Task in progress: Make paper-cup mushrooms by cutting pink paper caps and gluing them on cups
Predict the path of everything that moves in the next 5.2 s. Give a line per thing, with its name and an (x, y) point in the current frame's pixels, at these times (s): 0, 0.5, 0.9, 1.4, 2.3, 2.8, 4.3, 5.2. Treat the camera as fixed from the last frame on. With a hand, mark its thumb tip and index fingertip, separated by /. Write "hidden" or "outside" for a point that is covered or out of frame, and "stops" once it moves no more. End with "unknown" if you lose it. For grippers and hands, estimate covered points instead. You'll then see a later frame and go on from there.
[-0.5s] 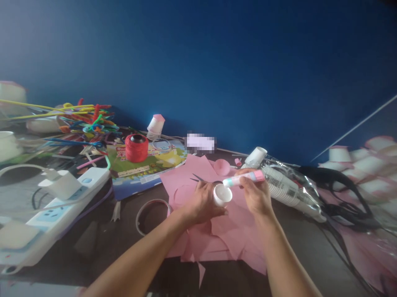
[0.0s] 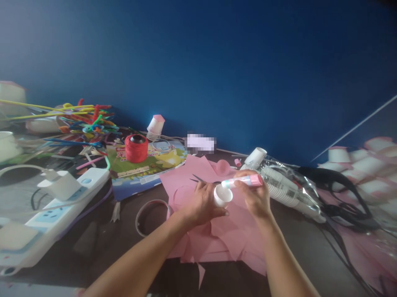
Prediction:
left hand: (228, 215)/(220, 191) (229, 213)/(219, 191) (228, 213)/(219, 190) (224, 210)/(218, 190) (223, 207)/(215, 191) (224, 207)/(215, 191) (219, 205)/(219, 189) (219, 203)/(219, 189)
right hand: (236, 181)/(238, 178) (234, 183)/(237, 180) (233, 184)/(235, 181) (240, 181)/(240, 180) (235, 185)/(234, 184) (230, 186)/(230, 182) (235, 186)/(234, 186) (239, 185)/(239, 186)

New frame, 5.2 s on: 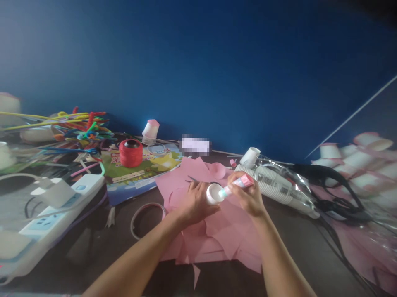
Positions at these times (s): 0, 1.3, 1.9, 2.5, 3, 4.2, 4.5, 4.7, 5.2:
pink and white glue stick: (235, 186) (226, 185) (227, 187) (228, 187) (230, 185) (231, 180) (238, 179) (236, 178) (233, 177)
right hand: (230, 185)/(230, 186) (224, 179)/(225, 189) (224, 179)/(229, 192) (224, 180)/(227, 192) (227, 177)/(229, 189) (224, 178)/(226, 181) (238, 172)/(236, 181) (237, 171)/(234, 176) (240, 168)/(237, 168)

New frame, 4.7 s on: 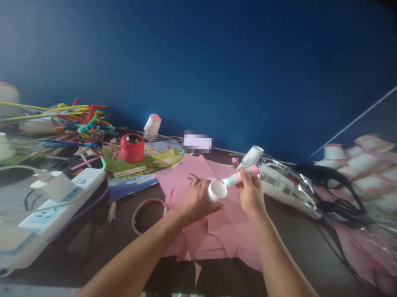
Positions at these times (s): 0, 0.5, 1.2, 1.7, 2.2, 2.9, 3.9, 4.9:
white paper cup: (216, 192) (216, 192) (216, 191) (216, 191) (216, 192) (216, 193) (215, 193) (210, 184)
pink and white glue stick: (239, 177) (237, 175) (237, 169) (243, 171) (234, 171) (225, 153) stops
left hand: (219, 205)/(213, 188) (219, 206)/(213, 187) (219, 204)/(214, 185) (219, 204)/(214, 185) (219, 205)/(214, 184) (220, 208)/(212, 188) (219, 208)/(212, 187) (217, 195)/(208, 179)
right hand: (241, 169)/(237, 174) (245, 166)/(241, 167) (244, 170)/(243, 169) (246, 170)/(245, 162) (233, 174)/(236, 166) (224, 156)/(227, 151) (220, 156)/(226, 151) (218, 181)/(215, 183)

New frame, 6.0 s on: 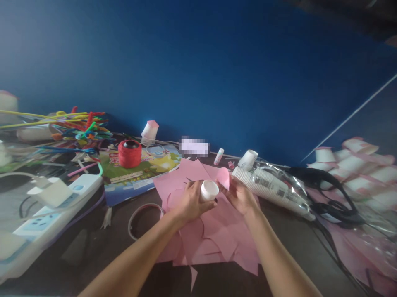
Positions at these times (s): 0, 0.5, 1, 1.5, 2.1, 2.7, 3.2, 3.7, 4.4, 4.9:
white paper cup: (209, 191) (208, 193) (207, 197) (208, 199) (208, 200) (208, 200) (208, 201) (208, 199) (201, 183) (209, 180)
pink paper cone cap: (223, 177) (213, 187) (209, 190) (209, 190) (210, 190) (209, 190) (209, 190) (210, 190) (194, 170) (208, 166)
left hand: (214, 204)/(208, 186) (215, 205)/(206, 188) (214, 206)/(207, 187) (215, 206)/(207, 188) (217, 205)/(209, 191) (218, 206)/(209, 191) (218, 206)/(210, 191) (217, 204)/(208, 187) (199, 176)/(204, 176) (206, 179)/(213, 187)
right hand: (230, 176)/(224, 177) (219, 183)/(213, 179) (215, 187)/(210, 181) (213, 191)/(211, 174) (209, 194)/(210, 174) (207, 196)/(205, 181) (209, 195)/(206, 181) (219, 189)/(219, 168) (208, 193)/(208, 179) (215, 186)/(212, 194)

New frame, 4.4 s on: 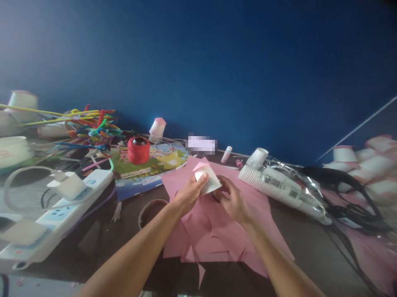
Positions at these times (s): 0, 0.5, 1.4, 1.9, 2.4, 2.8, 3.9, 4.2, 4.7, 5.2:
white paper cup: (208, 181) (217, 177) (214, 180) (219, 195) (218, 197) (218, 197) (218, 198) (217, 197) (217, 195) (210, 181)
pink paper cone cap: (201, 167) (216, 164) (212, 166) (223, 185) (221, 186) (221, 187) (221, 187) (220, 187) (219, 185) (211, 171)
left hand: (206, 174)/(211, 174) (214, 177)/(221, 185) (220, 187)/(212, 177) (217, 200)/(213, 188) (218, 205)/(214, 190) (219, 206)/(215, 190) (219, 205)/(214, 190) (219, 206)/(215, 190) (221, 202)/(213, 186) (213, 188)/(204, 177)
right hand: (216, 191)/(215, 176) (222, 184)/(219, 192) (225, 185)/(223, 177) (239, 178)/(233, 168) (218, 189)/(217, 180) (218, 189)/(217, 180) (223, 189)/(219, 175) (219, 190)/(215, 183) (232, 183)/(235, 166) (225, 184)/(223, 176)

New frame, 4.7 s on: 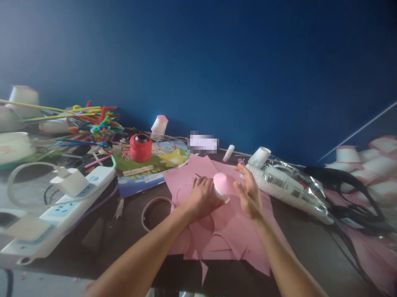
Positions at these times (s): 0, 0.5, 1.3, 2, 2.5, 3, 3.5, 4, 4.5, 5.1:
white paper cup: (220, 193) (213, 179) (217, 181) (225, 176) (210, 162) (188, 155) (171, 150) stops
pink paper cone cap: (223, 183) (215, 169) (222, 172) (235, 167) (219, 152) (192, 145) (172, 140) stops
black-handled scissors: (200, 177) (200, 177) (200, 177) (200, 177) (200, 177) (200, 177) (200, 177) (200, 177) (217, 188) (232, 186)
left hand: (223, 200)/(216, 185) (216, 187)/(207, 176) (221, 192)/(211, 176) (214, 197)/(212, 193) (215, 200)/(211, 195) (213, 198)/(215, 192) (214, 198)/(216, 191) (214, 199)/(212, 193) (205, 180)/(207, 179) (196, 160)/(194, 160)
right hand: (236, 182)/(238, 165) (228, 183)/(226, 175) (222, 184)/(222, 175) (231, 178)/(233, 175) (213, 165)/(217, 160) unknown

